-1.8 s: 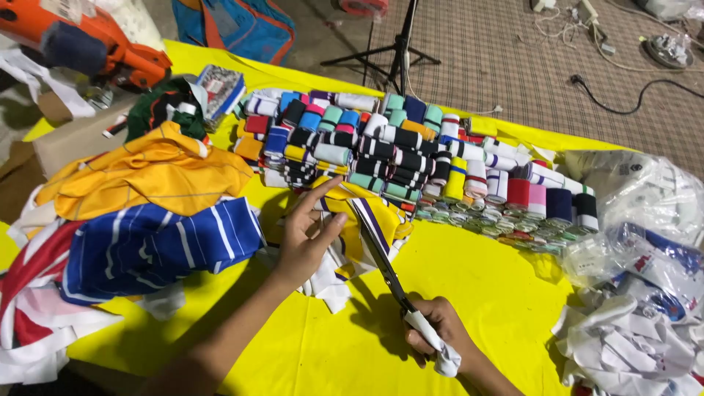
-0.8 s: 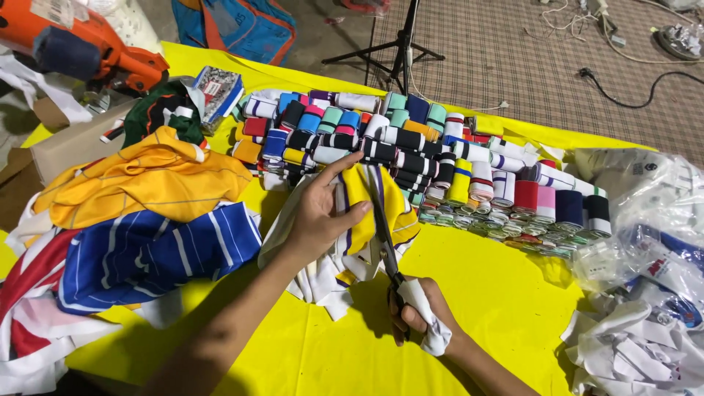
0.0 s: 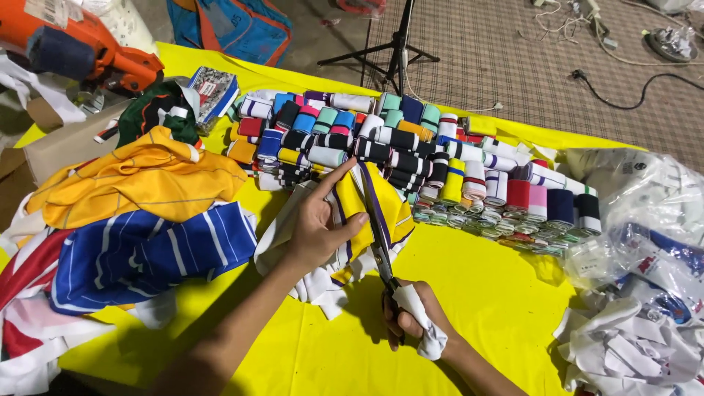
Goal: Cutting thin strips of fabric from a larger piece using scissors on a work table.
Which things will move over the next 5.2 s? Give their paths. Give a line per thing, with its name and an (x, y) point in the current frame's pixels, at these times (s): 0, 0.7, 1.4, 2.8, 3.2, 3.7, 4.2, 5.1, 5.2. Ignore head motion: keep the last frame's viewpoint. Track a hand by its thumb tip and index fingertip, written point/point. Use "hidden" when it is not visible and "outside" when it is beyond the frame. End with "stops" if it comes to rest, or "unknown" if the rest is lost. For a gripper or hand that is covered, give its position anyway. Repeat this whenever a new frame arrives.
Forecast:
right hand: (400, 318)/(388, 320) (398, 319)/(392, 318) (394, 314)/(396, 317) (393, 311)/(397, 317) (384, 303)/(405, 322) (395, 310)/(397, 318) (400, 316)/(395, 319) (395, 315)/(397, 319) (394, 312)/(397, 318)

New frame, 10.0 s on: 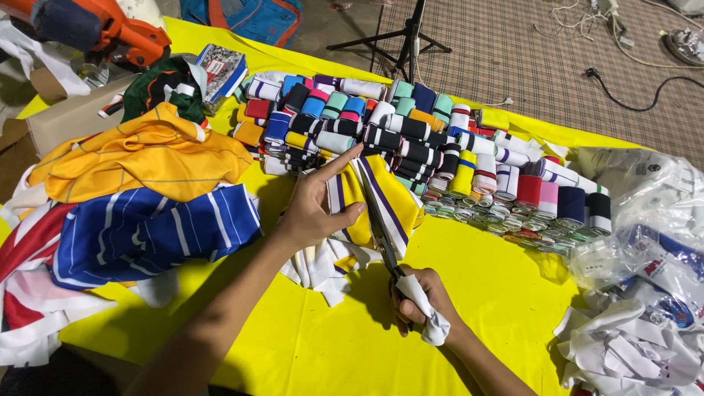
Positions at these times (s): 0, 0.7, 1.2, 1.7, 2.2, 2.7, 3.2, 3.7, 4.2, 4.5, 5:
left hand: (363, 205)/(361, 147) (366, 206)/(363, 148) (364, 205)/(362, 148) (365, 207)/(363, 147) (361, 193)/(358, 145) (364, 205)/(365, 152) (350, 181)/(349, 140) (357, 191)/(344, 138) (368, 206)/(364, 153) (370, 207)/(369, 158) (372, 207)/(372, 159)
right hand: (402, 306)/(399, 309) (398, 303)/(399, 308) (400, 302)/(400, 310) (388, 294)/(410, 310) (388, 296)/(409, 309) (403, 307)/(400, 311) (406, 305)/(401, 310) (404, 305)/(402, 309) (410, 312)/(405, 313) stops

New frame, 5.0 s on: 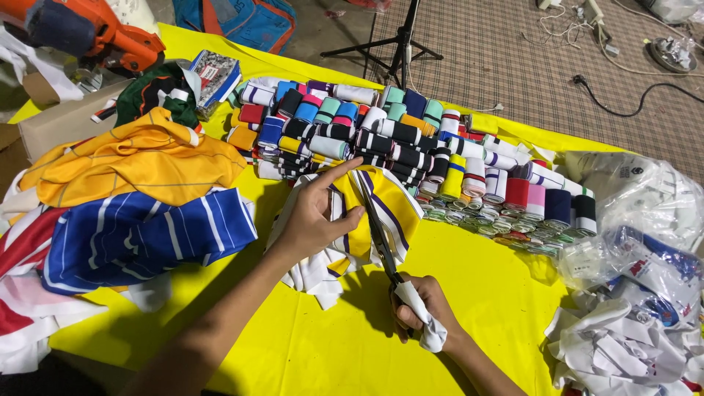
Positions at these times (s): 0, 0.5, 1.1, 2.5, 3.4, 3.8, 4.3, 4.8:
left hand: (364, 209)/(363, 162) (364, 211)/(363, 160) (363, 211)/(365, 160) (362, 214)/(363, 158) (362, 219)/(360, 156) (361, 220)/(360, 155) (357, 198)/(360, 157) (340, 179)/(334, 149)
right hand: (398, 312)/(399, 315) (396, 309)/(398, 311) (388, 305)/(401, 314) (389, 303)/(406, 317) (387, 300)/(407, 315) (391, 302)/(410, 316) stops

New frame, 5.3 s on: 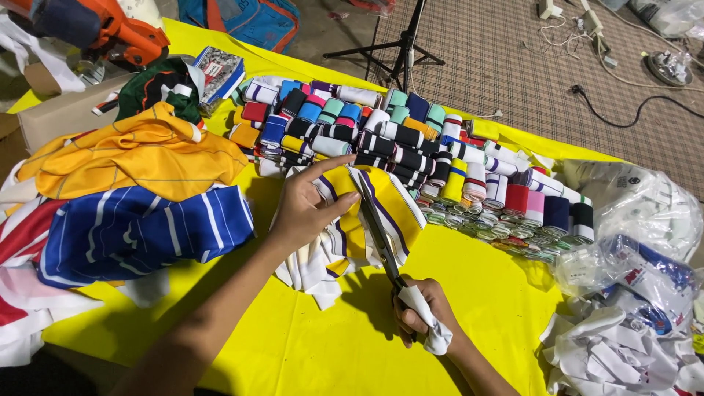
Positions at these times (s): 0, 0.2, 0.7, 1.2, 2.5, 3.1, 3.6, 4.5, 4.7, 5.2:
left hand: (356, 196)/(356, 159) (359, 202)/(355, 161) (362, 209)/(357, 157) (366, 215)/(364, 162) (369, 221)/(364, 160) (368, 216)/(359, 157) (361, 203)/(355, 153) (365, 215)/(360, 158) stops

